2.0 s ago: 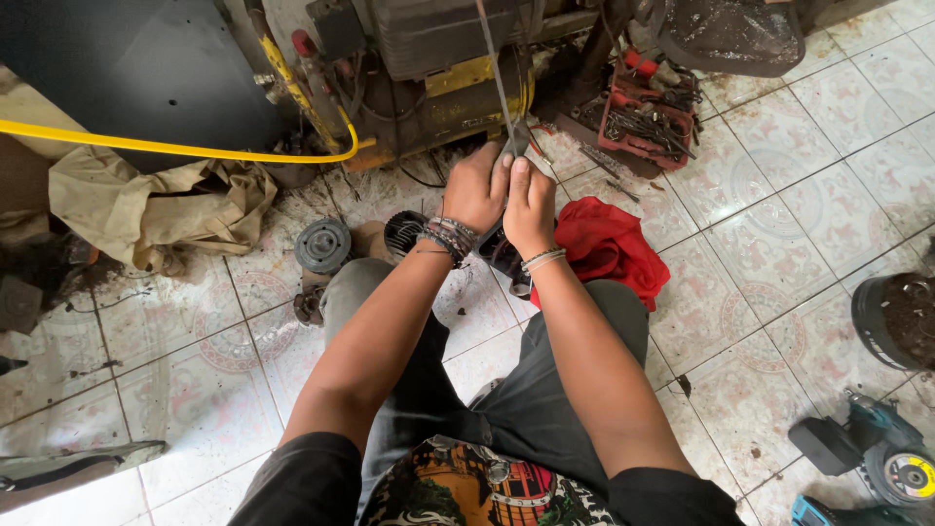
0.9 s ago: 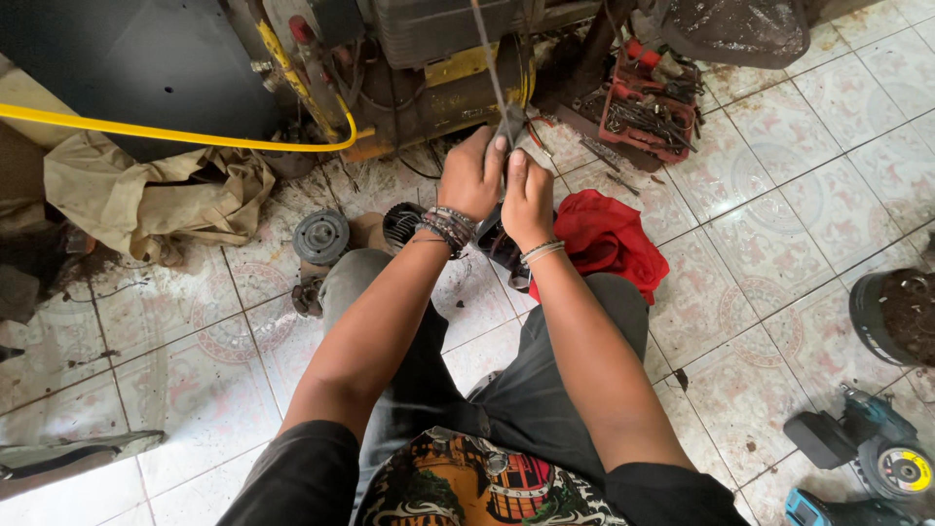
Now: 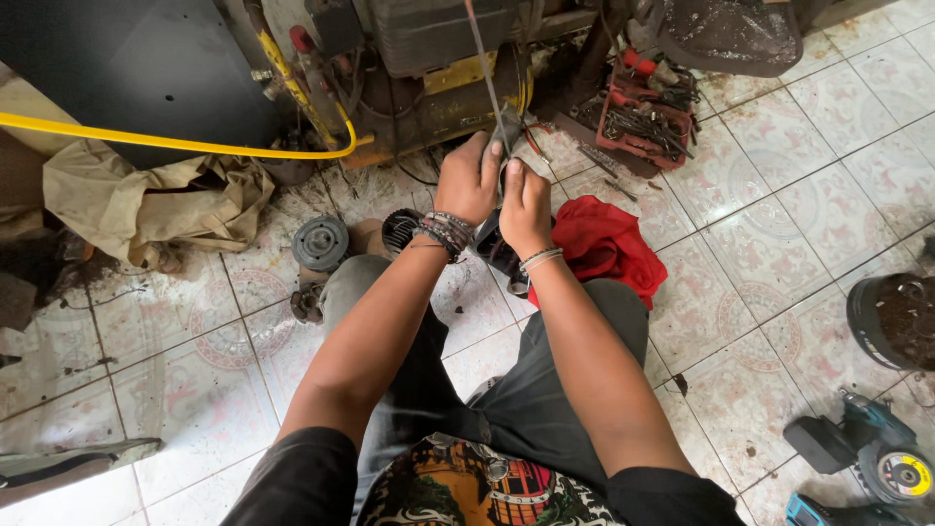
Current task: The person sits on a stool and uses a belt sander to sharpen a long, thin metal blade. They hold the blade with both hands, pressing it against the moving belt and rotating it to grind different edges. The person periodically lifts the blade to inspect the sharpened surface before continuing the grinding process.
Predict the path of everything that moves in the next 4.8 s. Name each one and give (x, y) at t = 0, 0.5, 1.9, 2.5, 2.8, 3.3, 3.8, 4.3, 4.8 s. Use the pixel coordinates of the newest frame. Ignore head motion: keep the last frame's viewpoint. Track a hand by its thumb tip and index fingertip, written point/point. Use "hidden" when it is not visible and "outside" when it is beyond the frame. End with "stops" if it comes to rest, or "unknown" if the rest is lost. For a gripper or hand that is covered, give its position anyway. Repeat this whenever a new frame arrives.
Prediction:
left hand: (494, 141)/(497, 154) (506, 150)/(506, 155) (509, 155)/(506, 159) (500, 146)/(501, 156) (495, 143)/(500, 157) (501, 148)/(499, 159) (500, 140)/(506, 152) (510, 154)/(510, 164) (510, 154)/(505, 166)

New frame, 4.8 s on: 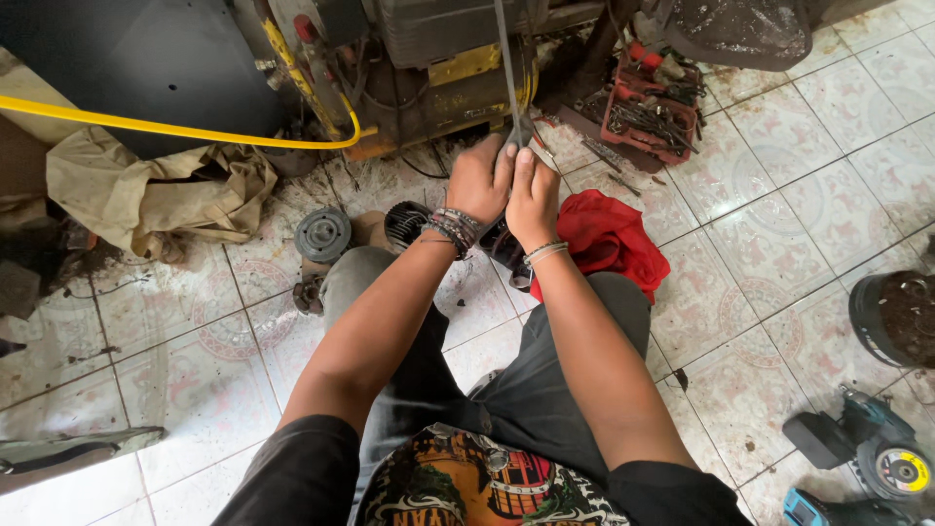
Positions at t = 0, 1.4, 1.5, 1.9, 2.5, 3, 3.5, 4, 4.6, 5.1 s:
long thin metal blade: (510, 75) (481, 78) (516, 72) (531, 73) (497, 80) (492, 80) (489, 81) (493, 80) (487, 82) (478, 85)
dark gray sharpening stone: (519, 139) (489, 132) (478, 128) (487, 133) (499, 141) (504, 138) (504, 137) (512, 139) (505, 134) (500, 130)
left hand: (513, 146)/(508, 158) (476, 126)/(488, 129) (459, 126)/(468, 126) (472, 133)/(474, 119) (485, 146)/(490, 138) (489, 139)/(502, 136) (492, 139)/(503, 128) (500, 142)/(508, 162) (485, 134)/(497, 159) (487, 133)/(492, 149)

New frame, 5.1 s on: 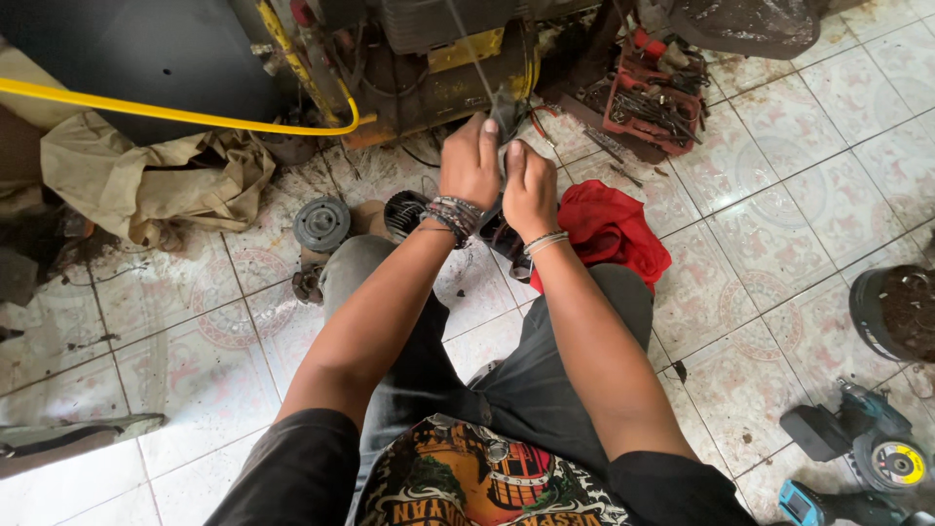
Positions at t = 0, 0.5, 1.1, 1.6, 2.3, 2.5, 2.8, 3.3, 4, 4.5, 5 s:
long thin metal blade: (481, 70) (500, 67) (481, 71) (481, 71) (482, 73) (488, 71) (476, 74) (479, 78) (484, 69) stops
left hand: (489, 121)/(494, 137) (507, 134)/(507, 148) (477, 119)/(491, 138) (480, 121)/(495, 136) (485, 120)/(492, 120) (496, 128)/(501, 137) (469, 114)/(484, 114) (477, 118)/(491, 125) (487, 120)/(494, 138) (480, 115)/(487, 111) (484, 122)/(492, 139)

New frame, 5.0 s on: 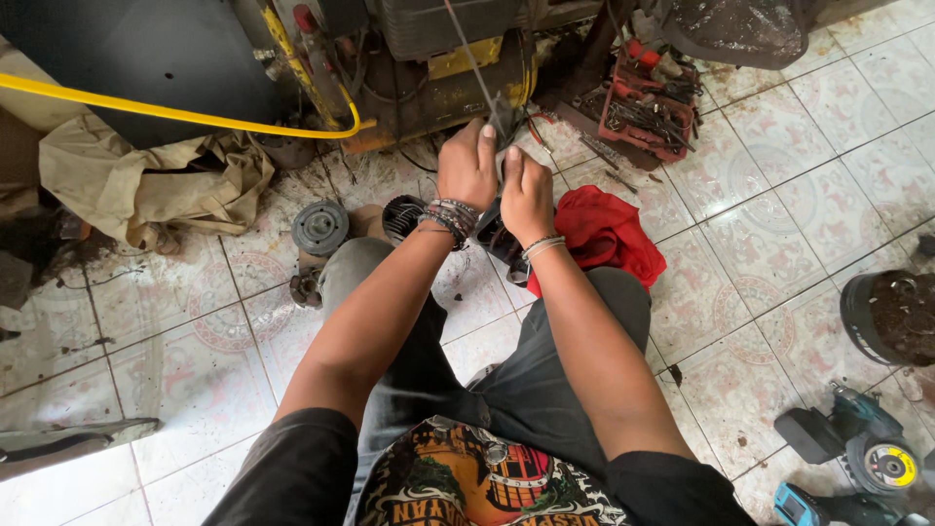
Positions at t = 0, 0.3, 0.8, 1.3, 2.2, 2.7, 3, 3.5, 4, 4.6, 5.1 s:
long thin metal blade: (478, 75) (481, 76) (479, 75) (487, 78) (494, 74) (482, 77) (483, 78) (487, 76) (497, 77) (490, 65) (482, 68)
dark gray sharpening stone: (500, 121) (500, 121) (496, 122) (505, 128) (506, 126) (498, 125) (497, 127) (501, 127) (510, 138) stops
left hand: (483, 127)/(491, 143) (483, 124)/(493, 132) (478, 122)/(489, 128) (490, 131)/(493, 148) (500, 133)/(495, 142) (482, 124)/(490, 135) (480, 126)/(491, 136) (490, 128)/(494, 147) (506, 144)/(500, 157) (497, 138)/(497, 161) (491, 135)/(497, 153)

